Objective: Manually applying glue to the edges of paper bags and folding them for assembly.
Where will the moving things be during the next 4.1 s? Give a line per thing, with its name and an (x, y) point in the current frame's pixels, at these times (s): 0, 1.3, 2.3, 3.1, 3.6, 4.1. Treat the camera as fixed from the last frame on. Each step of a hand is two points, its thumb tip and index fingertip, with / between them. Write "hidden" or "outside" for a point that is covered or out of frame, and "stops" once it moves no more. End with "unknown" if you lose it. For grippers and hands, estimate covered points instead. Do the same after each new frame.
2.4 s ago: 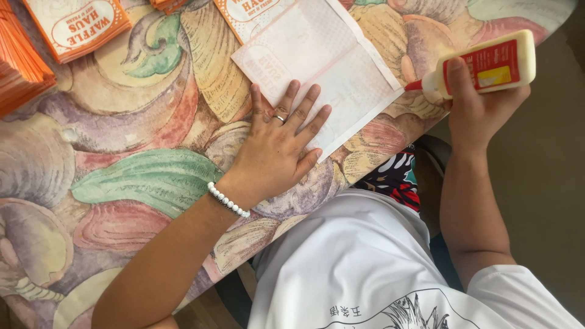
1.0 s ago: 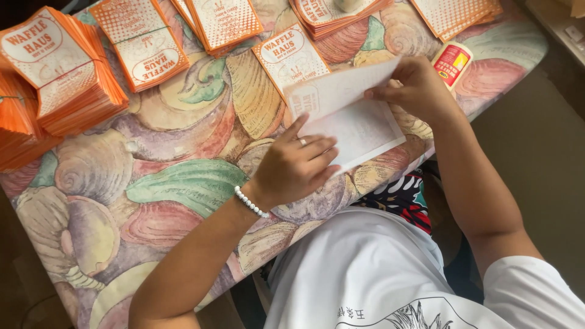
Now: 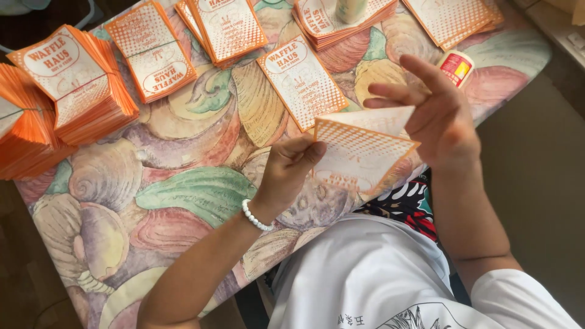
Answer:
orange and white Waffle Haus paper bag: (364, 148) (368, 166) (347, 167) (341, 131) (345, 128) (351, 135)
left hand: (323, 146)/(323, 154) (335, 151)/(336, 143) (335, 157)/(334, 153) (294, 117)/(297, 109) (297, 120)/(297, 111) (300, 123)/(301, 119)
right hand: (456, 131)/(407, 56) (405, 136)/(426, 101) (362, 151)/(362, 145) (386, 140)/(389, 100) (391, 107)/(411, 69) (398, 103)/(418, 64)

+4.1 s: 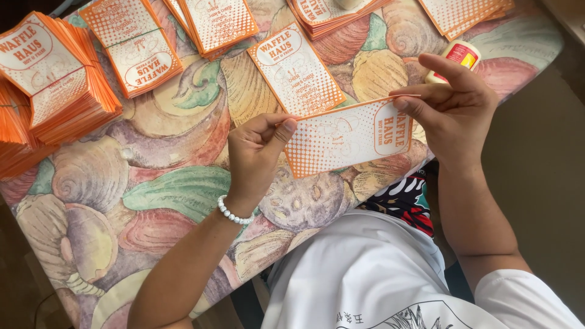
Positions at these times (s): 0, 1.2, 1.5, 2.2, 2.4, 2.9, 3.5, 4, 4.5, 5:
white glue bottle with red tip: (455, 62) (455, 62) (455, 62) (455, 62) (455, 62) (455, 62) (455, 62) (455, 62) (455, 62) (448, 72)
orange and white Waffle Haus paper bag: (347, 137) (354, 159) (366, 155) (364, 155) (370, 152) (425, 48) (448, 9) stops
orange and white Waffle Haus paper bag: (295, 71) (295, 71) (295, 71) (295, 71) (295, 71) (295, 71) (295, 71) (292, 98) (301, 110) (302, 116)
left hand: (293, 122)/(295, 117) (332, 205)/(323, 164) (325, 206)/(319, 165) (325, 206)/(321, 163) (334, 209)/(327, 164) (332, 207)/(329, 174) (332, 177)/(319, 133) (283, 134)/(296, 113) (299, 180)/(297, 147) (299, 169)/(316, 138)
right hand: (399, 101)/(422, 57) (354, 142)/(343, 142) (391, 96)/(385, 101) (419, 112)/(403, 112) (410, 166)/(431, 143) (463, 35)/(470, 48) (319, 117)/(343, 79) (306, 160)/(295, 143) (365, 106)/(365, 87) (452, 61)/(486, 54)

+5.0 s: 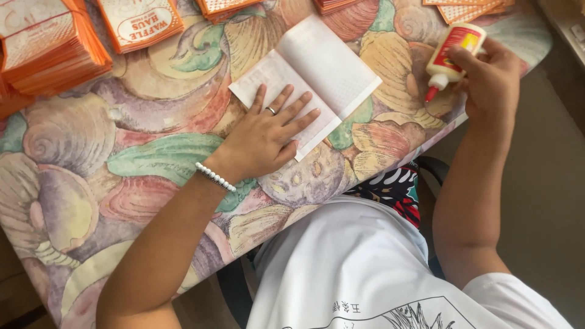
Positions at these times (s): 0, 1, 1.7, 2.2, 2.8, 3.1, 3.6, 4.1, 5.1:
white glue bottle with red tip: (454, 54) (381, 112) (353, 119) (329, 138) (331, 134) (371, 95) (375, 95) (396, 93) (426, 86)
orange and white Waffle Haus paper bag: (306, 88) (315, 78) (314, 80) (313, 81) (313, 80) (314, 81) (312, 81) (310, 83) (310, 96)
left hand: (300, 142)/(320, 111) (309, 142)/(321, 107) (309, 143)/(321, 110) (310, 142)/(321, 109) (308, 141)/(321, 109) (309, 141)/(322, 108) (308, 142)/(322, 108) (306, 143)/(319, 109) (348, 150)/(358, 119)
right hand: (456, 48)/(486, 45) (366, 124)/(385, 98) (340, 118)/(356, 114) (322, 136)/(340, 126) (325, 129)/(342, 121) (365, 89)/(374, 95) (366, 88)/(378, 94) (385, 87)/(408, 90) (398, 95)/(416, 85)

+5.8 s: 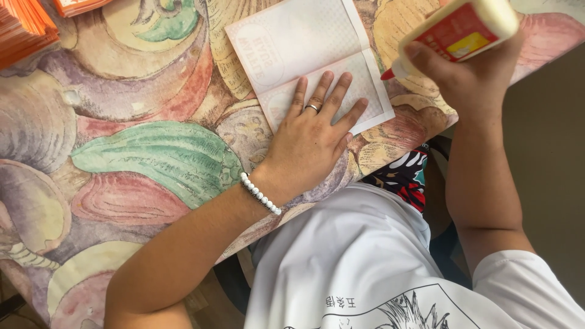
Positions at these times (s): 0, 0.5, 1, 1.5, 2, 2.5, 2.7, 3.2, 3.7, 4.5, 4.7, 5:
white glue bottle with red tip: (452, 35) (490, 97) (378, 136) (366, 144) (381, 134) (439, 111) (429, 114) (452, 104) (493, 85) (479, 29) stops
orange and white Waffle Haus paper bag: (309, 71) (324, 67) (322, 67) (319, 68) (319, 68) (321, 69) (320, 67) (320, 67) (319, 66) (342, 93) (351, 122) (350, 133)
left hand: (353, 137)/(368, 100) (319, 142)/(334, 111) (321, 145)/(335, 106) (317, 146)/(332, 107) (318, 145)/(333, 107) (317, 146)/(334, 106) (317, 146)/(334, 107) (316, 148)/(333, 108) (315, 148)/(332, 108) (307, 154)/(321, 152) (303, 153)/(317, 153) (304, 161)/(282, 164)
right hand: (410, 41)/(441, 33) (453, 97)/(486, 80) (345, 134)/(365, 124) (335, 140)/(354, 132) (351, 129)/(370, 119) (407, 99)/(423, 103) (397, 104)/(417, 107) (420, 92)/(438, 89) (466, 74)/(491, 83) (348, 87)/(391, 11) (371, 102)/(399, 9) (385, 99)/(382, 82)

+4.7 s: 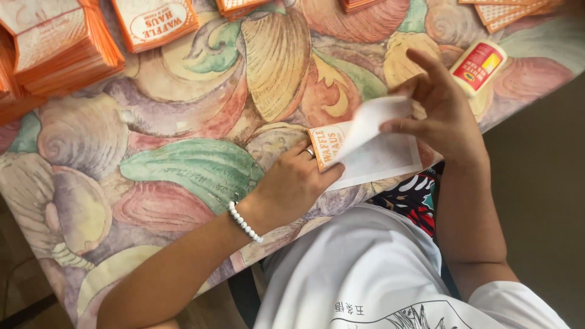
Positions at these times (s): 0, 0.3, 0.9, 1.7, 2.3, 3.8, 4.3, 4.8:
orange and white Waffle Haus paper bag: (367, 144) (368, 153) (364, 212) (361, 150) (367, 163) (372, 135) (376, 134) (359, 128)
left hand: (324, 170)/(336, 171) (330, 173)/(308, 177) (345, 178)/(350, 177) (341, 145)/(337, 117) (349, 139)/(349, 133) (320, 115)/(319, 107) (322, 117)/(320, 109) (334, 168)/(326, 128)
right hand: (384, 128)/(408, 54) (397, 125)/(394, 112) (389, 185)/(372, 185) (379, 127)/(418, 61) (393, 131)/(434, 74) (417, 115)/(457, 63) (420, 105)/(453, 60) (372, 94)/(368, 80)

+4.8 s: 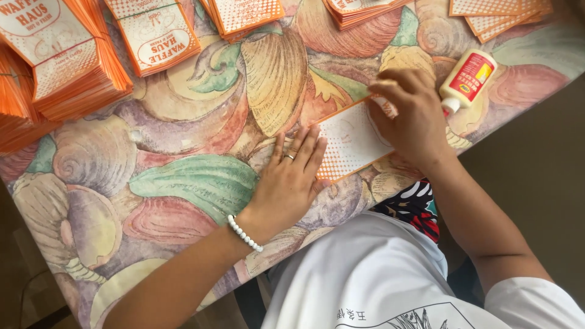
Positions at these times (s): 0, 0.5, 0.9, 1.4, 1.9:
orange and white Waffle Haus paper bag: (356, 138) (355, 139) (346, 142) (382, 170) (481, 20)
left hand: (334, 178)/(325, 139) (329, 177)/(321, 146) (327, 174)/(321, 146) (367, 222)/(358, 178) (413, 140)/(405, 120)
right hand: (369, 105)/(364, 91) (383, 100)/(376, 101) (353, 122)/(350, 128) (407, 180)/(437, 135) (523, 10)/outside

